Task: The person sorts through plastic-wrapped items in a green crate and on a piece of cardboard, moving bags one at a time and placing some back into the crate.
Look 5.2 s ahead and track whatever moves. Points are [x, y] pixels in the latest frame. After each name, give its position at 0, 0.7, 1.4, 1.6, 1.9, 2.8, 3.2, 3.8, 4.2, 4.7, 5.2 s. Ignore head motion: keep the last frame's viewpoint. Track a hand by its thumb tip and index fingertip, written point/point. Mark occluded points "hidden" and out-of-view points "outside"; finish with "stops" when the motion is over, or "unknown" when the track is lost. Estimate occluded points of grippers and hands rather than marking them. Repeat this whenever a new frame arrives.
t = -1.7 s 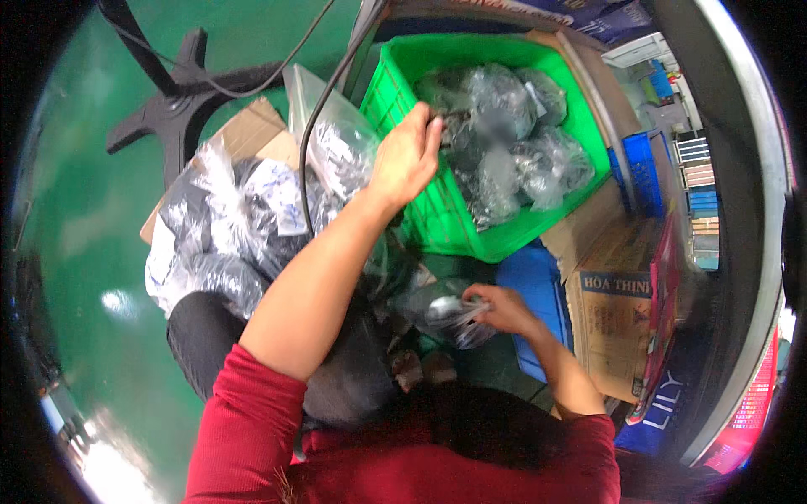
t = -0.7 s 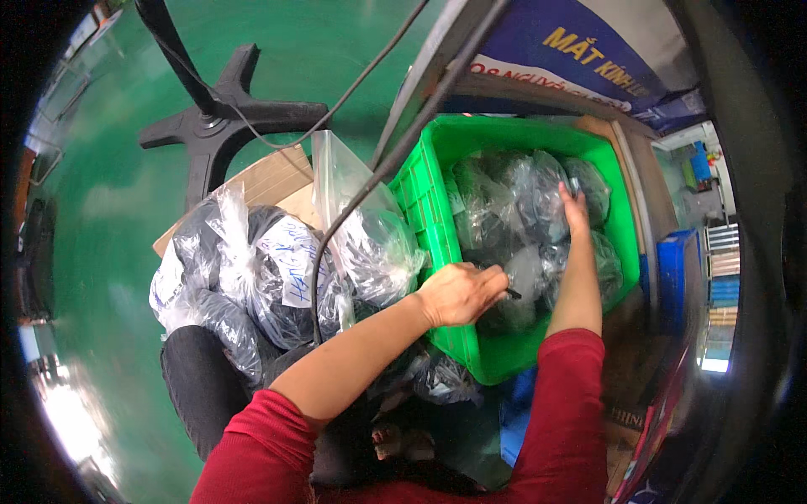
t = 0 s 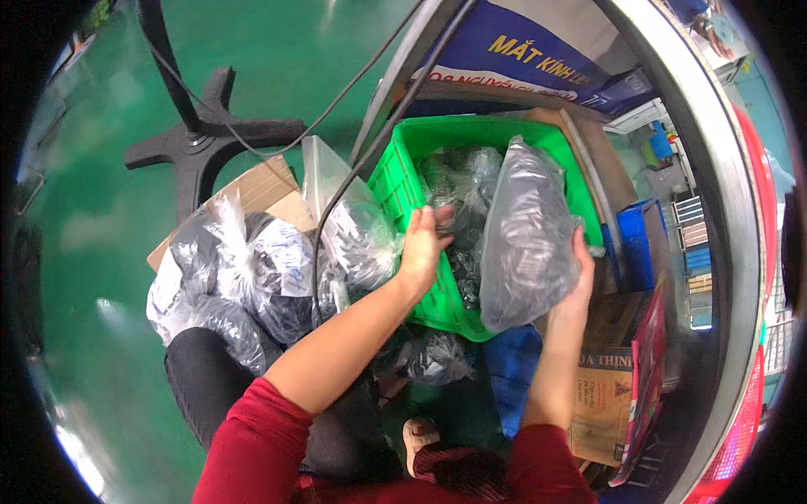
small black plastic hook: [443, 223] [451, 215] [459, 205] [463, 219] [475, 227] [476, 240] [448, 203] [437, 197] [470, 244] hidden hidden
oblong clear bag of black parts: [527, 237] [517, 270] [415, 351] stops
small flat clear bag of parts: [493, 262] [493, 262] [493, 262] [493, 262] [500, 256] [550, 325] [482, 414] [448, 406] stops
large labelled clear bag of brownish parts: [451, 189] [451, 189] [451, 189] [451, 189] [451, 189] [451, 189] [451, 189] [451, 189] [449, 187] [495, 205] [547, 244]
left hand: [430, 208]/[448, 213] [454, 224]/[466, 228] [447, 207]/[445, 215] [453, 222]/[445, 226] [466, 228]/[457, 229] [467, 239]/[476, 256] [440, 200]/[452, 202] [432, 190]/[432, 187] [458, 250]/[457, 243] [461, 248]/[461, 240] [451, 231]/[465, 232]
right hand: [579, 229]/[555, 218] [558, 275]/[543, 253] [428, 365]/[435, 352] [433, 385]/[434, 366] [491, 266]/[509, 248] [597, 339]/[590, 314] [495, 412]/[492, 407] [505, 241]/[503, 243] [458, 182]/[494, 172] [534, 181]/[536, 173] [652, 200]/[640, 191]

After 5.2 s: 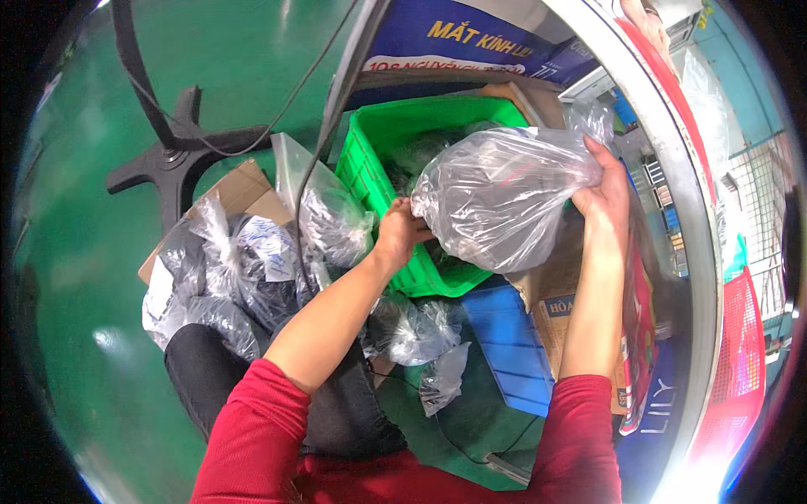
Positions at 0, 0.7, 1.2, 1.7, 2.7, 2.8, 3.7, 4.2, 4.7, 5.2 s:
small black plastic hook: hidden [414, 202] [385, 188] [385, 182] [423, 195] [424, 196] [413, 191] [406, 189] [408, 178] [459, 191]
large labelled clear bag of brownish parts: [502, 199] [483, 258] [489, 346] [480, 379] [453, 377] stops
large loose clear bag of dark parts: [505, 199] [505, 199] [505, 199] [505, 199] [500, 207] [500, 206] [495, 281] [500, 377] [442, 329] [442, 330]
left hand: [410, 200]/[423, 200] [405, 190]/[417, 202] [382, 187]/[389, 197] [382, 184]/[389, 194] [423, 203]/[419, 201] [423, 203]/[418, 201] [434, 223]/[451, 224] [401, 184]/[416, 193] [405, 179]/[416, 189] [444, 195]/[435, 196]
right hand: [588, 137]/[577, 133] [574, 258]/[572, 220] [530, 395]/[545, 364] [514, 391]/[525, 366] [518, 197]/[531, 200] [524, 196]/[535, 196] [579, 307]/[590, 290] [596, 395]/[605, 375] [506, 336]/[514, 328] [519, 192]/[522, 191]

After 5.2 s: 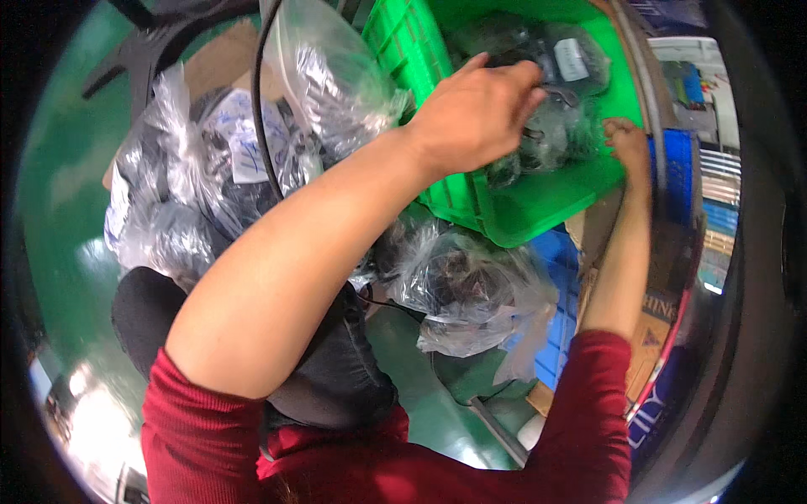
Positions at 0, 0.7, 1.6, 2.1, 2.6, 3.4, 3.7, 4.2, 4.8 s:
small black plastic hook: [560, 94] [541, 154] [496, 74] [459, 25] [463, 25] [505, 95] [502, 97] [501, 93] [512, 97]
knotted bag of grey parts with white label: [574, 59] [575, 64] [580, 108] [664, 298] [409, 259] [394, 218] stops
left hand: [535, 92]/[517, 88] [514, 167]/[510, 148] [511, 142]/[503, 132] [447, 25]/[463, 41] [440, 24]/[449, 37] [481, 97]/[476, 89] [484, 102]/[479, 94] [484, 97]/[480, 94] [491, 103]/[485, 95]
right hand: [605, 123]/[606, 122] [607, 55]/[618, 67] [640, 109]/[641, 107] [739, 315]/[749, 320] [473, 263]/[496, 267] [469, 64]/[488, 57] [476, 53]/[496, 43] [503, 53]/[531, 48] [472, 50]/[482, 32]

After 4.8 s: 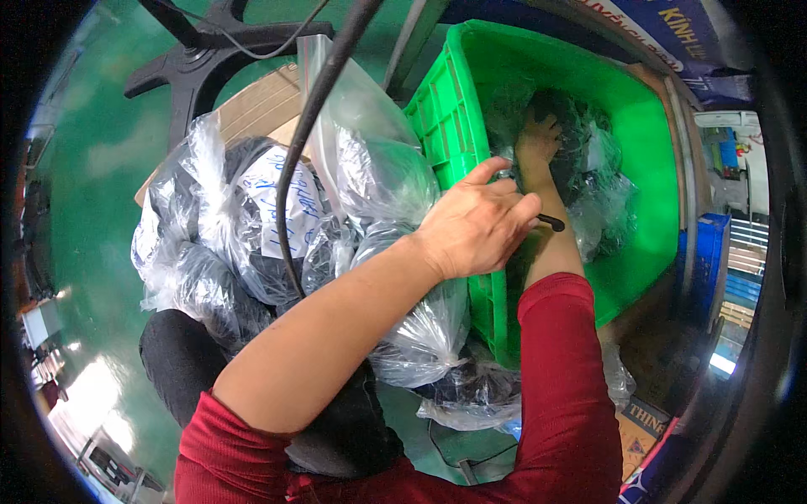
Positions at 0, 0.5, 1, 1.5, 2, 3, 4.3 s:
small black plastic hook: [549, 222] [540, 209] [530, 194] [514, 181] [514, 195] [547, 227] hidden
knotted clear bag of black parts: [550, 120] [576, 152] [643, 342] [556, 475] [423, 457] [397, 407] [397, 407]
bag of black parts with white label: hidden hidden hidden hidden hidden [514, 249] [559, 259]
left hand: [527, 224]/[522, 218] [525, 218]/[521, 211] [513, 188]/[529, 206] [503, 175]/[515, 196] [505, 191]/[508, 209] [540, 227]/[534, 215] [499, 223]/[525, 229]
right hand: [518, 130]/[531, 111] [603, 142]/[606, 130] [716, 368]/[744, 327] [587, 490]/[608, 486] [456, 463]/[460, 452] [506, 240]/[512, 227] [647, 300]/[633, 286]

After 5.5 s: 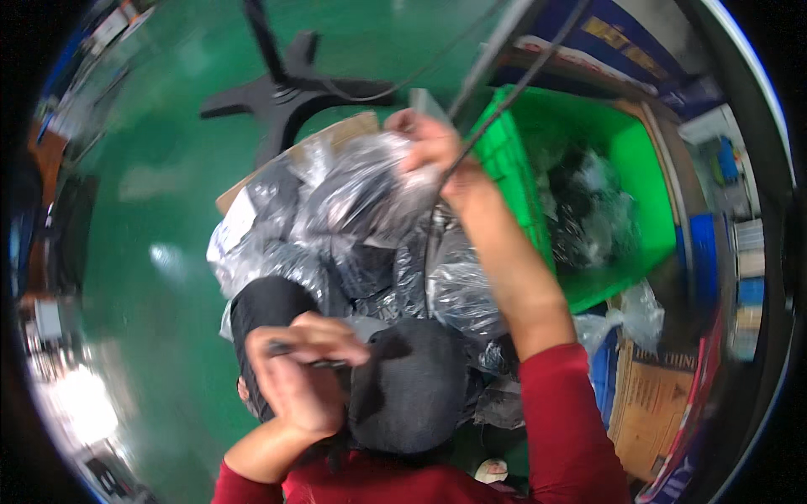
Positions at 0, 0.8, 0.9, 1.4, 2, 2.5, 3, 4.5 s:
small black plastic hook: [296, 353] [591, 144] [576, 140] [551, 159] [549, 162] [533, 156] [551, 177] [472, 169]
bag of black parts with white label: [363, 189] [344, 246] stops
tied clear bag of dark parts: hidden hidden hidden hidden [549, 196] [632, 206] [597, 221] [363, 211]
left hand: [279, 361]/[310, 348] [582, 156]/[577, 159] [565, 147]/[557, 150] [543, 164]/[537, 162] [542, 168]/[538, 165] [536, 163]/[543, 175] [545, 184]/[560, 194] [474, 175]/[474, 174]
right hand: [413, 171]/[392, 135] [548, 180]/[547, 182] [535, 193]/[537, 196] [467, 186]/[474, 175] [564, 194]/[571, 178] [663, 231]/[665, 213] [636, 254]/[632, 224] [501, 241]/[501, 231]

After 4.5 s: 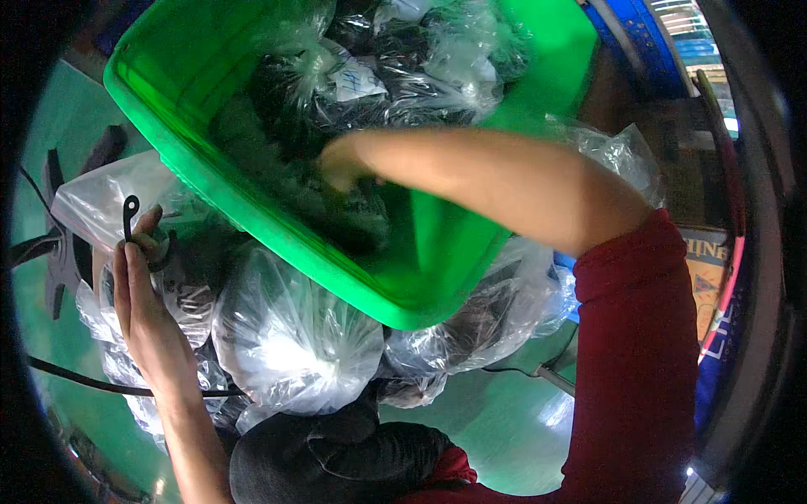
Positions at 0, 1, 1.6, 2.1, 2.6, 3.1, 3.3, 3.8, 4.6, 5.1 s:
small black plastic hook: [131, 227] [135, 220] hidden [104, 239] [286, 109] [282, 128] [284, 126] [282, 131] [279, 121] [289, 131]
clear zip bag of dark parts: [303, 183] [346, 37] [162, 380] [245, 408] stops
knotted clear bag of long black parts: hidden hidden hidden hidden [333, 64] [377, 20] outside outside hidden hidden
right hand: [317, 190]/[315, 168] [541, 8]/outside [209, 357]/[142, 282] [208, 316]/[227, 262] [310, 75]/[328, 46] outside outside unknown

